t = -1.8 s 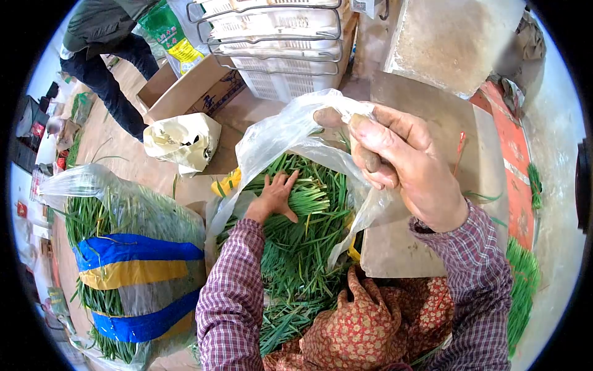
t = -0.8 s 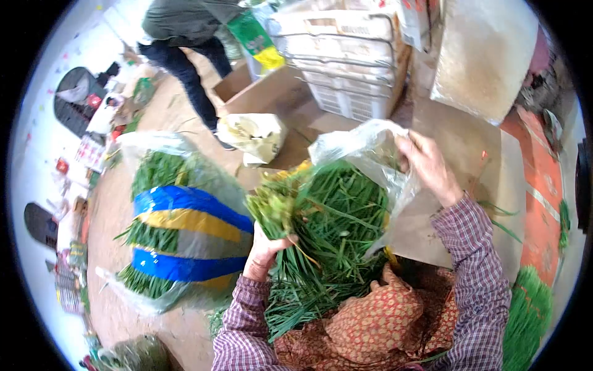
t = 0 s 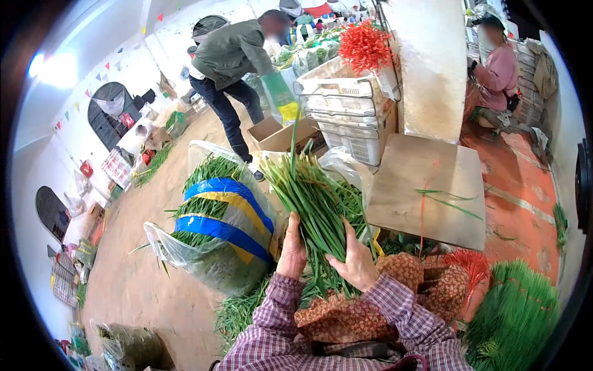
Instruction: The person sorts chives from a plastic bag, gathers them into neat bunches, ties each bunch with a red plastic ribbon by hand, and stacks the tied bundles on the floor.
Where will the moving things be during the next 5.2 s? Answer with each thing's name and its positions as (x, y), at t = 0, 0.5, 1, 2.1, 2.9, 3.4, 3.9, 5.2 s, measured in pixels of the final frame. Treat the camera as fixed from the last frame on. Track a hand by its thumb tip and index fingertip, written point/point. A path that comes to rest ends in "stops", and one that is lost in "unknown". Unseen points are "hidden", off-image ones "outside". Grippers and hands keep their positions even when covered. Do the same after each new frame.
bunch of green chives: (313, 211) (296, 228) (296, 230) (285, 246) (294, 241) (295, 239) (308, 239) (298, 249)
left hand: (297, 213)/(312, 203) (315, 253)/(315, 239) (311, 269)/(307, 244) (286, 285)/(292, 264) (296, 273)/(298, 252) (294, 269)/(294, 256) (305, 266)/(304, 246) (271, 250)/(288, 228)
right hand: (326, 258)/(345, 216) (342, 286)/(348, 263) (314, 233)/(337, 195) (336, 229)/(339, 224) (344, 220)/(337, 213) (391, 226)/(390, 216) (339, 234)/(342, 221) (332, 237)/(346, 237)

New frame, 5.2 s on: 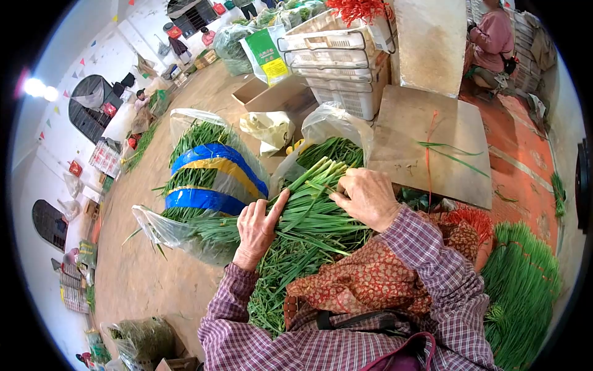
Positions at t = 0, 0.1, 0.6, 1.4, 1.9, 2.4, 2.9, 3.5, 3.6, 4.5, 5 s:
left hand: (268, 215)/(285, 189) (267, 216)/(284, 190) (266, 214)/(281, 191) (258, 220)/(272, 196) (261, 220)/(278, 196) (257, 221)/(272, 198) (267, 224)/(261, 196) (280, 229)/(275, 199) (287, 234)/(280, 208) (300, 254)/(304, 240) (301, 253)/(306, 240)
right hand: (336, 195)/(351, 194) (352, 190)/(362, 192) (342, 193)/(352, 190) (401, 186)/(404, 184) (350, 186)/(354, 181) (369, 179)/(372, 170) (379, 170)/(386, 171) (348, 167)/(350, 170) (362, 158)/(364, 161) (349, 176)/(352, 175) (367, 174)/(369, 165)

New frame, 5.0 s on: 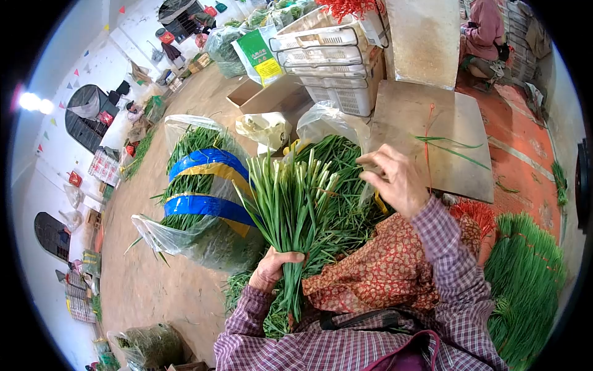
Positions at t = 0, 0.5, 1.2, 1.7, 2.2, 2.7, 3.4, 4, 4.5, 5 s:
bunch of green chives: (290, 221) (291, 218) (298, 219) (314, 226) (318, 233) (309, 230) (305, 230) (301, 227) (286, 219) (306, 205)
left hand: (300, 257)/(305, 243) (304, 252)/(307, 239) (305, 259)/(310, 245) (315, 274)/(322, 249) (318, 277)/(323, 247) (315, 269)/(318, 242) (319, 259)/(318, 239) (316, 253)/(312, 237) (300, 246)/(297, 226) (321, 240)/(326, 226)
right hand: (364, 174)/(366, 165) (336, 220)/(342, 217) (352, 177)/(355, 169) (337, 173)/(338, 165) (356, 156)/(360, 146) (426, 102)/(414, 104) (311, 198)/(314, 193) (309, 199)/(311, 188) (372, 151)/(364, 152) (362, 178)/(356, 155)

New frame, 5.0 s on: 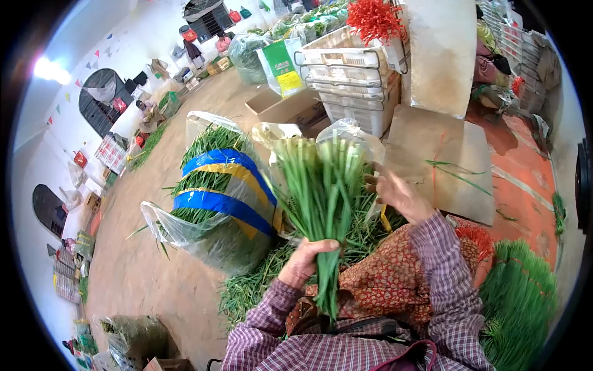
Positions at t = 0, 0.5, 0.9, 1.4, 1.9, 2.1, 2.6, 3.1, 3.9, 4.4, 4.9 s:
bunch of green chives: (324, 210) (397, 258) (395, 259) (380, 255) (378, 256) (378, 258) (376, 257) (372, 259) (365, 259) (365, 256) (444, 218)
left hand: (335, 243)/(340, 232) (391, 268)/(403, 266) (369, 248)/(369, 212) (374, 224)/(368, 195) (365, 223)/(361, 204) (372, 223)/(366, 203) (351, 218)/(355, 209) (336, 222)/(341, 201) (348, 226)/(347, 203) (338, 216)/(338, 209) (275, 190)/(273, 185)
right hand: (380, 189)/(373, 170) (424, 204)/(406, 200) (421, 212)/(406, 207) (379, 224)/(371, 202) (382, 212)/(376, 202) (371, 216)/(371, 199) (389, 199)/(386, 194) (382, 196)/(381, 189) (348, 214)/(352, 203) (357, 201)/(359, 202) (455, 148)/(449, 146)

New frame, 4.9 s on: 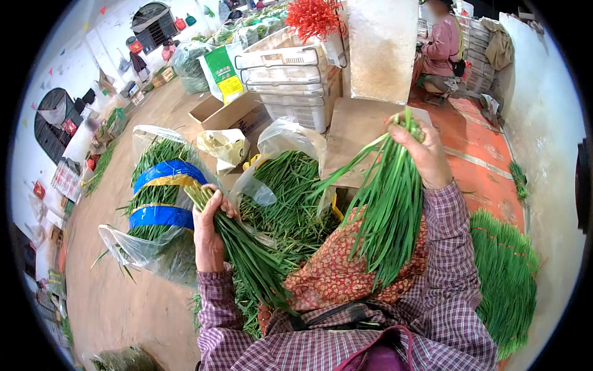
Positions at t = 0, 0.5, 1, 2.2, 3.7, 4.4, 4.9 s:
bunch of green chives: (391, 197) (318, 250) (322, 274) (225, 218) (332, 245) (342, 243) (336, 246)
left hand: (219, 193)/(217, 189) (291, 222)/(296, 191) (299, 244)/(311, 219) (154, 195)/(152, 179) (395, 280)/(410, 269) (393, 296)/(397, 286) (398, 286)/(408, 273)
right hand: (393, 127)/(388, 127) (295, 200)/(293, 188) (282, 232)/(273, 215) (354, 208)/(344, 204) (336, 248)/(335, 243) (343, 208)/(343, 207) (319, 234)/(321, 227)

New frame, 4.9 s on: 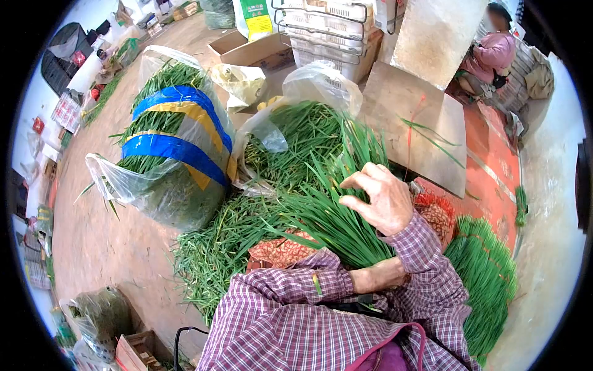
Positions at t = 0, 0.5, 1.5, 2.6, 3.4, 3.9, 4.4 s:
left hand: (400, 272)/(413, 261) (396, 276)/(403, 267) (396, 274)/(411, 265) (388, 281)/(396, 273) (390, 277)/(389, 271) (394, 283)/(397, 276) (395, 282)/(395, 276)
right hand: (348, 199)/(352, 190) (354, 171)/(360, 168) (350, 198)/(357, 185) (358, 150)/(362, 147) (363, 141)/(366, 136) (382, 83)/(379, 83) (388, 140)/(391, 140)

